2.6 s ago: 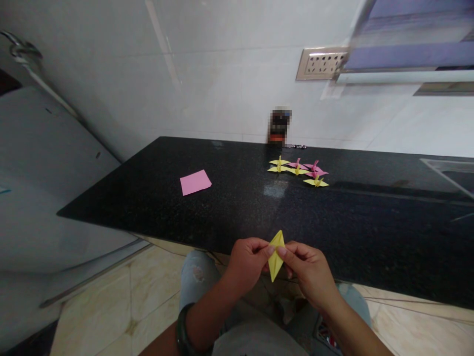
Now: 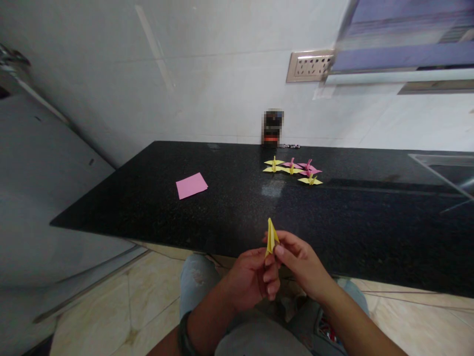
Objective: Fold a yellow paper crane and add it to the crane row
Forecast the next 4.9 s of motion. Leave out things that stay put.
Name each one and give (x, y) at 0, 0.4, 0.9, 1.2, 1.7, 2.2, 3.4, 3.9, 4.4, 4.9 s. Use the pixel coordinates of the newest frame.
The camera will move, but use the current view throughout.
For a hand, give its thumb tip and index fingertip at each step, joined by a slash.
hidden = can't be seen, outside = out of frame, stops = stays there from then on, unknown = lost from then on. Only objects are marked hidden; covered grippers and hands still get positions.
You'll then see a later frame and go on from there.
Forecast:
partly folded yellow origami paper: (272, 239) (272, 239) (269, 240) (269, 242) (271, 247) (271, 248) (271, 250) (275, 251) (273, 248) (271, 243)
left hand: (272, 253)/(270, 265) (270, 246)/(274, 246) (269, 247)/(270, 240) (266, 245)/(272, 243) (263, 242)/(273, 250) (263, 242)/(273, 251) (264, 242)/(274, 252) (267, 248)/(275, 257) (265, 243)/(274, 251) (275, 255)/(277, 255)
right hand: (277, 245)/(272, 236) (276, 244)/(276, 251) (276, 245)/(275, 251) (283, 241)/(275, 245) (280, 242)/(274, 249) (281, 243)/(276, 248) (282, 244)/(274, 248) (286, 247)/(278, 247) stops

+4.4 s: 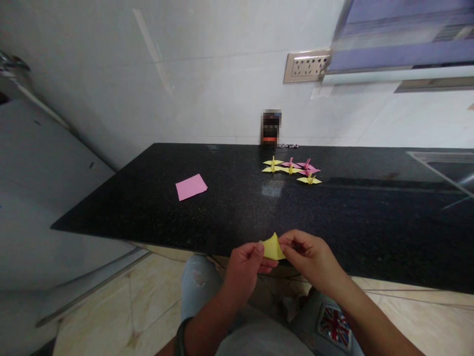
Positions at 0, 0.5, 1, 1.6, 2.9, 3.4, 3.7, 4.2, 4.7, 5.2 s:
left hand: (264, 243)/(274, 251) (275, 255)/(277, 255) (276, 253)/(277, 261) (274, 252)/(277, 258) (266, 252)/(269, 239) (266, 247)/(274, 245) (262, 240)/(269, 252) (260, 240)/(266, 255) (261, 239)/(267, 252) (262, 239)/(270, 256)
right hand: (283, 247)/(281, 250) (280, 247)/(278, 250) (278, 248)/(274, 261) (278, 260)/(265, 255) (267, 254)/(269, 240) (273, 241)/(272, 241) (273, 240)/(271, 243) (271, 244)/(268, 244) (272, 259)/(264, 250) (273, 238)/(271, 243)

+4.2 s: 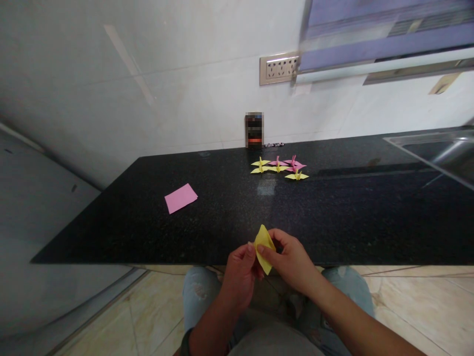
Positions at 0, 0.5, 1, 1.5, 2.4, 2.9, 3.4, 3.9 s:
partly folded yellow origami paper: (264, 248) (261, 251) (265, 245) (266, 251) (255, 244) (262, 254) stops
left hand: (252, 244)/(260, 258) (253, 243)/(262, 255) (254, 243)/(264, 259) (262, 245)/(270, 256) (253, 244)/(252, 243) (267, 255)/(259, 247) (265, 249)/(261, 249) (267, 251)/(266, 250)
right hand: (263, 247)/(261, 246) (266, 262)/(257, 254) (265, 240)/(264, 246) (264, 243)/(264, 247) (260, 257)/(259, 244) (269, 250)/(258, 247) (268, 245)/(263, 250) (265, 246)/(259, 250)

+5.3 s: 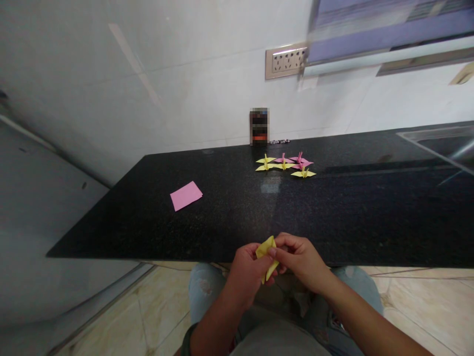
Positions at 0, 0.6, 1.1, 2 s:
partly folded yellow origami paper: (268, 257) (271, 263) (270, 262) (261, 246)
left hand: (278, 252)/(278, 255) (280, 262)/(279, 267) (276, 264)/(276, 265) (261, 243)/(254, 233)
right hand: (270, 251)/(269, 253) (271, 255)/(273, 260) (270, 252)/(278, 260) (273, 247)/(276, 253)

